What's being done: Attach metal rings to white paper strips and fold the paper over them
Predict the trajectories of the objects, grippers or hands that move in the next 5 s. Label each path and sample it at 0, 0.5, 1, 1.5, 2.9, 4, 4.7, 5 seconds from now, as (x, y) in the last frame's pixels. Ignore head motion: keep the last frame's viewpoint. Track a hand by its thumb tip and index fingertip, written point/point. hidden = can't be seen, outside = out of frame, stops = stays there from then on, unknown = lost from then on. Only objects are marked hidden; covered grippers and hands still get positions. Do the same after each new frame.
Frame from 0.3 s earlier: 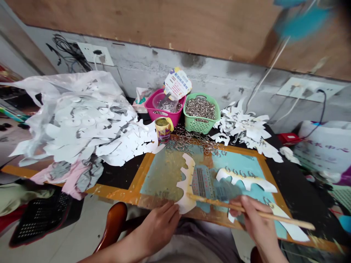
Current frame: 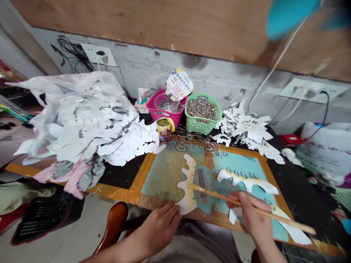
long wooden glue brush: (248, 207) (259, 228) (273, 151) (171, 107) (245, 188) (247, 205) (278, 203) (280, 200)
white scalloped paper strip: (188, 186) (188, 186) (188, 186) (188, 186) (188, 186) (188, 186) (192, 187) (197, 189)
left hand: (177, 217)/(180, 217) (178, 217)/(181, 217) (182, 215)/(183, 217) (181, 216)/(181, 218) (180, 216)/(179, 221) (178, 217)/(179, 219) (180, 203)/(185, 196) (184, 153)/(184, 157)
right hand: (236, 196)/(227, 203) (257, 215)/(250, 226) (271, 143)/(277, 151) (162, 111)/(167, 117) (238, 188)/(231, 186) (250, 200)/(243, 202) (285, 204)/(279, 195) (291, 209)/(285, 199)

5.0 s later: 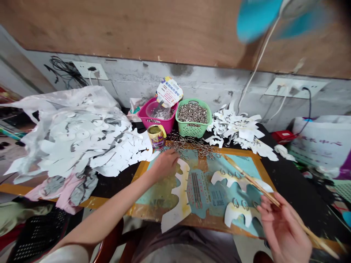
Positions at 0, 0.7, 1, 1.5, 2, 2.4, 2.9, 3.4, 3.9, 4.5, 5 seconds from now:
long wooden glue brush: (271, 199) (269, 199) (266, 198) (268, 200) (263, 213) (247, 213) (259, 207) (264, 207) stops
small metal ring: hidden (182, 144) (195, 186) (195, 202) (190, 203) stops
small metal ring: hidden hidden hidden hidden hidden hidden hidden hidden (184, 177) (186, 188) (189, 192)
left hand: (177, 159)/(177, 163) (179, 145)/(184, 146) (194, 190)/(200, 189) (197, 207)/(199, 204) (191, 180)/(193, 182) (176, 187)/(179, 190) (175, 155)/(177, 156) (180, 154)/(183, 153) (182, 176)/(182, 178) (181, 185)/(184, 188) (182, 164)/(182, 168)
right hand: (282, 207)/(277, 197) (282, 209)/(274, 199) (279, 207)/(272, 198) (281, 207)/(273, 198) (264, 210)/(256, 207) (240, 204)/(234, 209) (255, 202)/(251, 199) (262, 203)/(258, 198) (266, 205)/(263, 201) stops

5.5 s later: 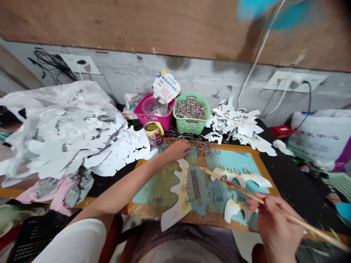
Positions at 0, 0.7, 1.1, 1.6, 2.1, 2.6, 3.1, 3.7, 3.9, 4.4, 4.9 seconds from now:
long wooden glue brush: (266, 204) (268, 204) (267, 204) (267, 205) (271, 206) (269, 205) (270, 207) (271, 207) (270, 206) (266, 194) (180, 112)
small metal ring: hidden (192, 164) (187, 176) (188, 179) stops
small metal ring: hidden hidden hidden hidden hidden (189, 153) (189, 165) (190, 167) stops
left hand: (189, 151)/(191, 152) (191, 164)/(190, 166) (184, 175)/(185, 178) (183, 168)/(185, 170) (194, 148)/(192, 148) (186, 153)/(188, 156) (186, 164)/(189, 167) (186, 168)/(190, 164) (185, 168)/(190, 166) (185, 165)/(188, 163) (125, 162)/(131, 159)
right hand: (265, 200)/(262, 196) (269, 200)/(265, 196) (268, 200)/(264, 196) (268, 201)/(263, 196) (269, 201)/(266, 198) (270, 200)/(264, 195) (270, 202)/(266, 198) (271, 202)/(266, 197) (271, 202)/(266, 198) (272, 192)/(268, 185) (170, 109)/(172, 117)

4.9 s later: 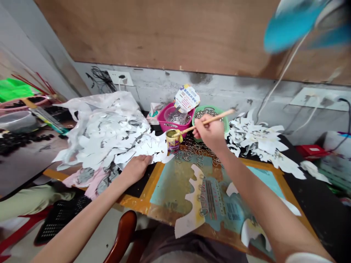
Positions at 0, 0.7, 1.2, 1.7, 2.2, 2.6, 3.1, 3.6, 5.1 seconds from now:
long wooden glue brush: (204, 123) (179, 117) (216, 127) (231, 163) (214, 181) (204, 200) (196, 222) (195, 235) (212, 168)
white scalloped paper strip: hidden hidden (157, 159) (176, 177) (176, 181) (176, 182) (177, 185) stops
left hand: (146, 163)/(151, 160) (143, 161)/(143, 165) (144, 162)/(149, 159) (169, 197)/(175, 198) (175, 205)/(183, 199) (177, 201)/(178, 196) (177, 202)/(177, 195) (175, 204)/(176, 195) (174, 205)/(176, 196)
right hand: (195, 120)/(196, 127) (173, 118)/(176, 123) (215, 119)/(218, 125) (246, 159)/(241, 156) (208, 180)/(202, 177) (199, 194)/(190, 193) (200, 226)/(190, 220) (200, 257)/(190, 248) (212, 166)/(210, 170)

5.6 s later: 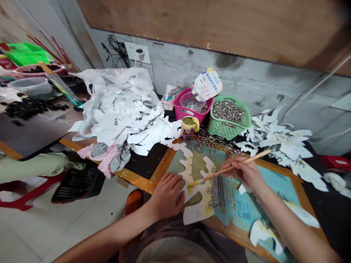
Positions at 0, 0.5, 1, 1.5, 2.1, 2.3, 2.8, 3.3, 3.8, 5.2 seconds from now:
long wooden glue brush: (229, 169) (237, 169) (235, 159) (255, 138) (208, 105) (238, 99) (238, 149) (229, 157) (228, 158) (232, 149)
left hand: (183, 192)/(187, 185) (183, 192)/(187, 185) (182, 192)/(186, 185) (182, 192)/(186, 185) (182, 191)/(186, 184) (182, 192)/(186, 185) (181, 178)/(185, 174) (183, 169)/(186, 165) stops
right hand: (231, 165)/(225, 169) (234, 165)/(230, 169) (234, 156)/(229, 159) (257, 134)/(251, 136) (199, 107)/(198, 114) (228, 95)/(223, 104) (233, 147)/(231, 148) (225, 151)/(224, 154) (223, 153)/(223, 156) (226, 146)/(223, 147)

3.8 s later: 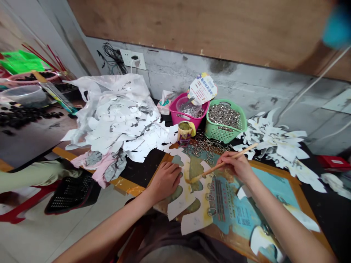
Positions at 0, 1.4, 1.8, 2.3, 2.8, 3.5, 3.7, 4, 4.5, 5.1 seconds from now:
long wooden glue brush: (225, 163) (228, 154) (223, 171) (236, 173) (229, 167) (229, 169) (226, 170) (236, 172) (240, 184) (263, 145)
right hand: (220, 158)/(220, 161) (223, 150)/(220, 152) (218, 171)/(215, 169) (227, 171)/(222, 170) (221, 165)/(216, 163) (220, 166)/(215, 159) (218, 168)/(214, 162) (225, 168)/(222, 161) (234, 181)/(228, 178) (264, 139)/(263, 137)

